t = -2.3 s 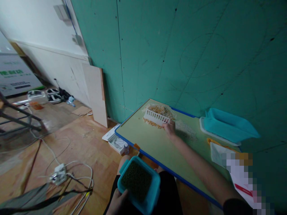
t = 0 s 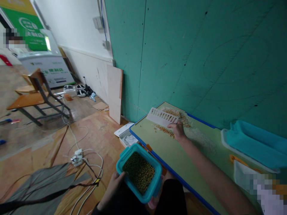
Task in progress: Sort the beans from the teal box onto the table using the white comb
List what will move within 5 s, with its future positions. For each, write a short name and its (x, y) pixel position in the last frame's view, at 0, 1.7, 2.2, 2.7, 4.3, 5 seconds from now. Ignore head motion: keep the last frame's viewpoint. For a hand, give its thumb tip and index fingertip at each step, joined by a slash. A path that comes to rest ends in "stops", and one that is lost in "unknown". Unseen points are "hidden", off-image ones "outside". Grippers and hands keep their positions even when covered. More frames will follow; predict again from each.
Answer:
teal box of beans: hidden (138, 159) (143, 165) hidden (148, 171) (147, 178)
white slotted comb: (162, 118) (143, 140) (159, 131) (199, 147) (173, 159) (190, 135)
right hand: (168, 125)/(168, 123) (151, 148)/(147, 149) (165, 142)/(165, 137) (206, 157)/(206, 155) (179, 166)/(178, 167) (195, 143)/(197, 141)

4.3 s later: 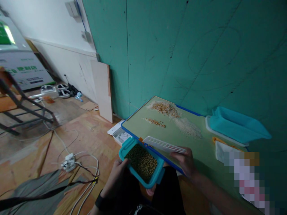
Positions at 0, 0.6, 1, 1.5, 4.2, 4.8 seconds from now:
teal box of beans: (142, 162) (142, 169) (146, 180) (148, 179) (154, 175) (152, 169)
white slotted comb: (164, 148) (180, 125) (177, 127) (177, 126) (172, 135) (165, 156)
left hand: (133, 159)/(126, 168) (132, 166)/(128, 176) (136, 178)/(132, 187) (138, 179)/(132, 192) (144, 167)/(145, 175) (143, 161)/(143, 175)
right hand: (170, 153)/(169, 154) (183, 130)/(185, 129) (182, 132)/(182, 131) (182, 132)/(182, 130) (177, 139)/(179, 137) (171, 162)/(168, 158)

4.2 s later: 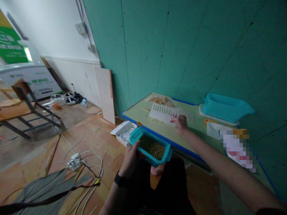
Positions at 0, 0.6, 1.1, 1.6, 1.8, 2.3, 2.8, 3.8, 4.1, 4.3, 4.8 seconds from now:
teal box of beans: (150, 147) (148, 144) (149, 146) (148, 145) (148, 146) (147, 147) (141, 141) (144, 152) (144, 154) (144, 155) (145, 157)
white slotted comb: (164, 114) (157, 126) (160, 114) (168, 112) (167, 113) (177, 113) (158, 115) (180, 135) stops
left hand: (141, 140)/(143, 148) (140, 138)/(141, 149) (141, 140)/(141, 149) (140, 141)/(139, 148) (139, 142)/(138, 148) (137, 143)/(135, 147) (133, 138)/(132, 145) (134, 148)/(131, 159) (134, 150)/(130, 161) (133, 151)/(130, 162) unknown
right hand: (170, 119)/(172, 118) (164, 134)/(162, 132) (165, 122)/(166, 120) (173, 118)/(175, 116) (173, 118)/(174, 116) (179, 122)/(181, 116) (161, 122)/(162, 120) (198, 144)/(183, 135) (192, 147)/(180, 140) (184, 155)/(174, 148) (171, 163)/(172, 169)

